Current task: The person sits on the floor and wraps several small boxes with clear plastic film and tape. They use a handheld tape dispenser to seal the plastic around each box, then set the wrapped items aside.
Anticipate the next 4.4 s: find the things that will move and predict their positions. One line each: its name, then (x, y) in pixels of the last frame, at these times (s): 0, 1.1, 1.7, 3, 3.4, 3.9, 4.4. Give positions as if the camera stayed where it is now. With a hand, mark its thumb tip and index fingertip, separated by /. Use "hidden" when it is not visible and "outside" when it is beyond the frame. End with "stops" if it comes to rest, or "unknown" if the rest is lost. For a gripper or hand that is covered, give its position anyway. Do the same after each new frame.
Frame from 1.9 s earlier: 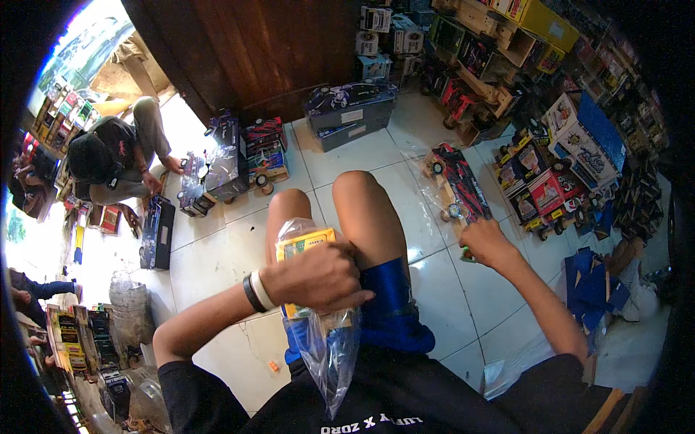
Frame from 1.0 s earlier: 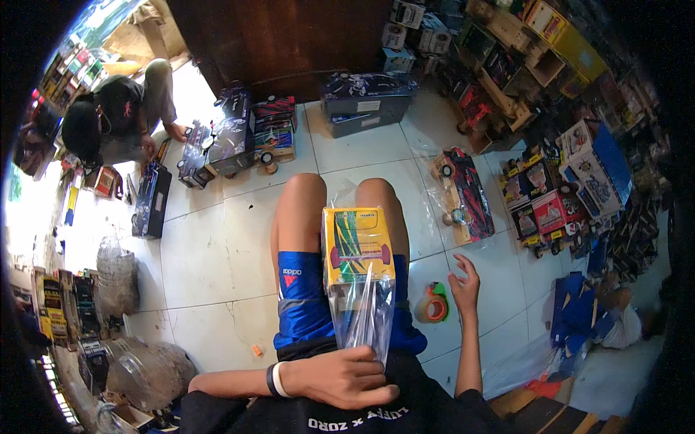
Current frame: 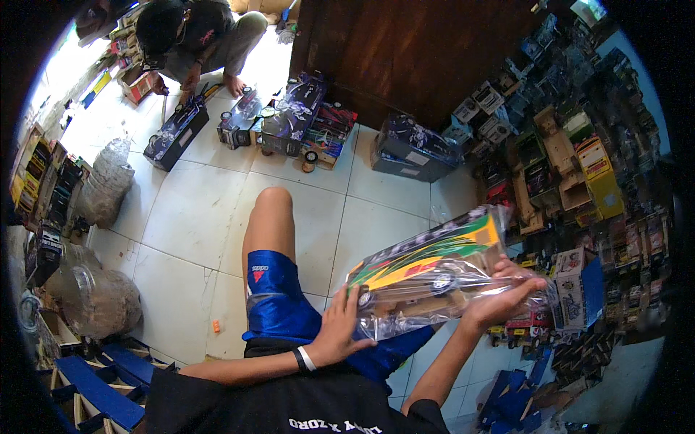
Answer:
yellow toy bus in clear plastic wrap: (429, 271) (371, 246) (366, 242) (361, 241) stops
left hand: (371, 334)/(362, 283) (310, 211)/(306, 211) (305, 209)/(312, 206) (301, 201)/(301, 203) (298, 202)/(298, 204) (297, 206)/(297, 208) (296, 206)/(295, 209)
right hand: (543, 284)/(513, 276) (444, 241)/(436, 257) (421, 235)/(445, 231) (402, 238)/(404, 240) (363, 238)/(367, 224) (434, 246)/(443, 227) (437, 252)/(434, 249)

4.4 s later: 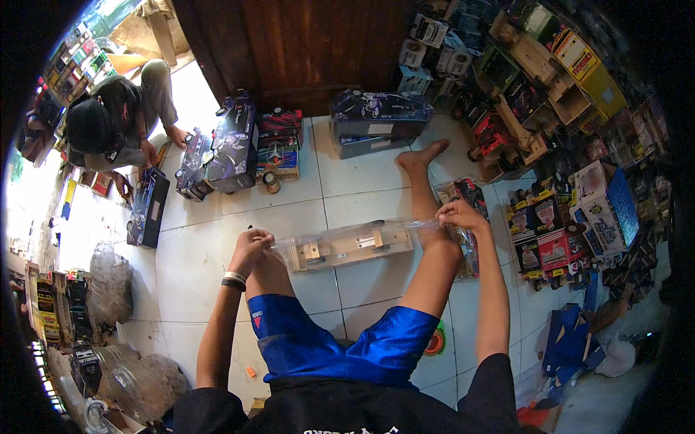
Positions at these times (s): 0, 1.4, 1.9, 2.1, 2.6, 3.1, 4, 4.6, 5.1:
left hand: (271, 236)/(273, 239) (331, 243)/(331, 242) (328, 242)/(328, 244) (328, 241)/(324, 242) (340, 246)/(343, 242) (346, 247)/(345, 248) (342, 248)/(338, 246) (342, 254)/(347, 251) (346, 254)/(347, 252)
right hand: (440, 221)/(436, 218) (377, 236)/(382, 234) (363, 242)/(360, 232) (354, 244)/(354, 241) (355, 238)/(357, 242) (356, 250)/(355, 248) (358, 251)/(356, 249) (353, 249)/(352, 247) (456, 319)/(470, 315)

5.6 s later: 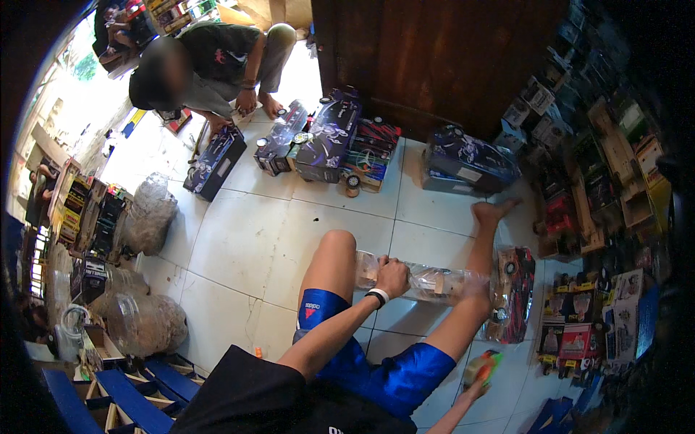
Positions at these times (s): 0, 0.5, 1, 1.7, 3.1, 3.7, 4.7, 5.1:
yellow toy bus in clear plastic wrap: (413, 280) (407, 279) (406, 279) (407, 277) (406, 274) (404, 278) (417, 313) (412, 315)
green and orange tape dispenser: (481, 370) (439, 250) (422, 254) (401, 332) (466, 378) (444, 381) stops
left hand: (403, 283)/(403, 280) (400, 281)/(399, 278) (400, 279)/(400, 277) (395, 271)/(392, 273) (415, 270)/(404, 269) (466, 281)/(464, 276) (384, 416)/(400, 409) outside
right hand: (487, 371)/(492, 378) (437, 239)/(444, 234) (419, 241)/(423, 234) (386, 345)/(400, 324) (463, 379)/(470, 377) (462, 375)/(472, 381) (379, 393)/(457, 359) (367, 399)/(380, 367)

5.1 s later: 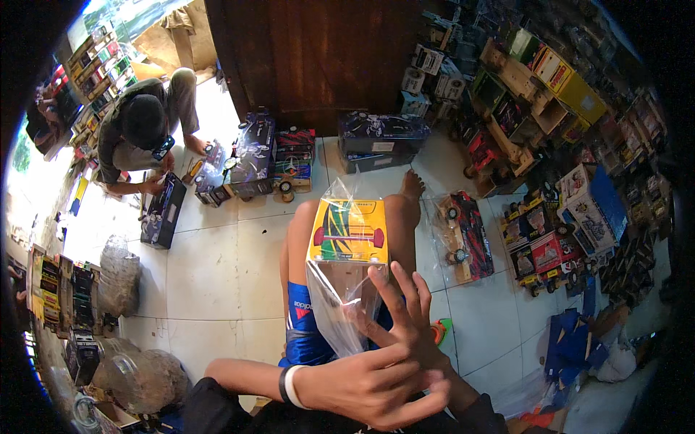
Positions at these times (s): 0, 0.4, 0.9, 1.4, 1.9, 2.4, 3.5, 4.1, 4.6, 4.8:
yellow toy bus in clear plastic wrap: (347, 247) (360, 244) (362, 226) (352, 226) (358, 229) (358, 228) (353, 235) (367, 246) (370, 274) (375, 264)
green and orange tape dispenser: (440, 331) (440, 331) (440, 331) (440, 331) (440, 331) (440, 331) (440, 331) (437, 320) (289, 140) (301, 161)
left hand: (416, 389)/(436, 380) (417, 344)/(424, 323) (304, 271)/(351, 252) (349, 268)/(348, 257) (327, 285)/(328, 263) (331, 286)/(327, 250) (324, 217)/(358, 233) (353, 196)/(375, 227) (357, 193)/(376, 215) (349, 189)/(369, 208)
right hand: (350, 345)/(343, 304) (364, 358)/(358, 321) (378, 288)/(410, 257) (359, 246)/(385, 216) (355, 223)/(381, 203) (344, 207)/(351, 205) (412, 175)/(412, 181) (435, 327)/(433, 320) (385, 191)/(353, 168) (321, 200)/(311, 201)

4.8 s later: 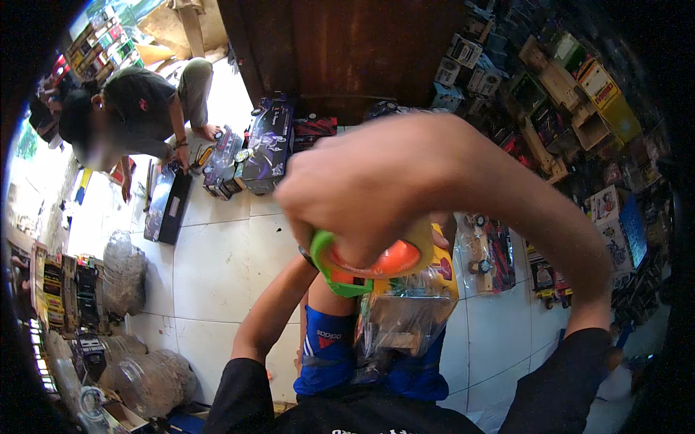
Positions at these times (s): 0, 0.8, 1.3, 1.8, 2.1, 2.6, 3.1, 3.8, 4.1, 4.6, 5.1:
yellow toy bus in clear plastic wrap: (408, 295) (400, 291) (385, 287) (385, 286) (365, 273) (379, 290) (373, 313) (396, 289) (392, 293) (396, 291) (383, 284)
green and orange tape dispenser: (369, 255) (492, 277) (477, 281) (485, 290) (492, 302) (437, 313) (436, 315) (492, 188) (290, 257) (351, 240) (481, 236)
left hand: (387, 210)/(408, 231) (381, 194)/(399, 230) (329, 312)/(335, 264) (435, 311)/(427, 285) (414, 316)/(403, 297) (375, 156)/(374, 155) (392, 293)/(409, 249) (444, 334)/(426, 271) (447, 340)/(433, 277) (433, 343)/(431, 280) (423, 343)/(414, 290)
right hand: (361, 238)/(345, 232) (512, 285)/(505, 275) (501, 289)/(488, 270) (497, 306)/(482, 298) (497, 308)/(482, 299) (430, 311)/(432, 302) (422, 315)/(424, 309) (508, 196)/(503, 182) (367, 199)/(332, 184) (347, 220)/(325, 221) (492, 269)/(470, 243)

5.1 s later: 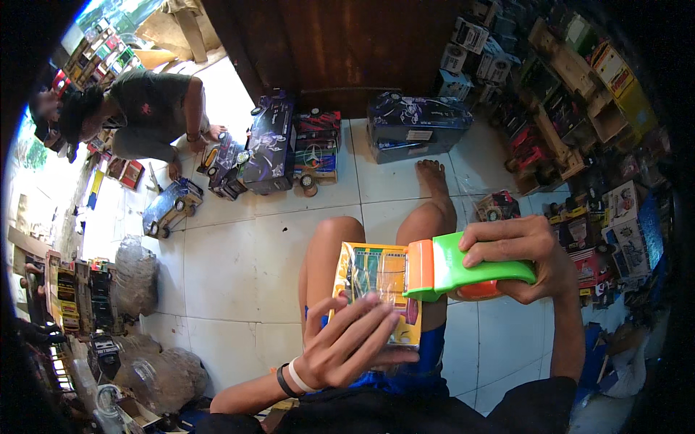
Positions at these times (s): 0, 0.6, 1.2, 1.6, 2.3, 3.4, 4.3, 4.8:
yellow toy bus in clear plastic wrap: (377, 295) (371, 295) (352, 309) (422, 329) (425, 338) (383, 313) (392, 322) (390, 323)
green and orange tape dispenser: (467, 267) (533, 295) (458, 317) (455, 335) stops
left hand: (414, 360)/(404, 308) (411, 365)/(419, 274) (295, 273)/(363, 231) (378, 312)/(389, 270) (338, 252)/(353, 249) (374, 331)/(375, 333) (388, 352)/(386, 346) (389, 338)/(376, 301)
right hand: (492, 285)/(466, 259) (473, 334)/(464, 322) (458, 320)/(462, 304) (466, 317)/(492, 302) (499, 371)/(520, 322) (380, 348)/(389, 326) (395, 351)/(408, 337) (392, 352)/(395, 343)

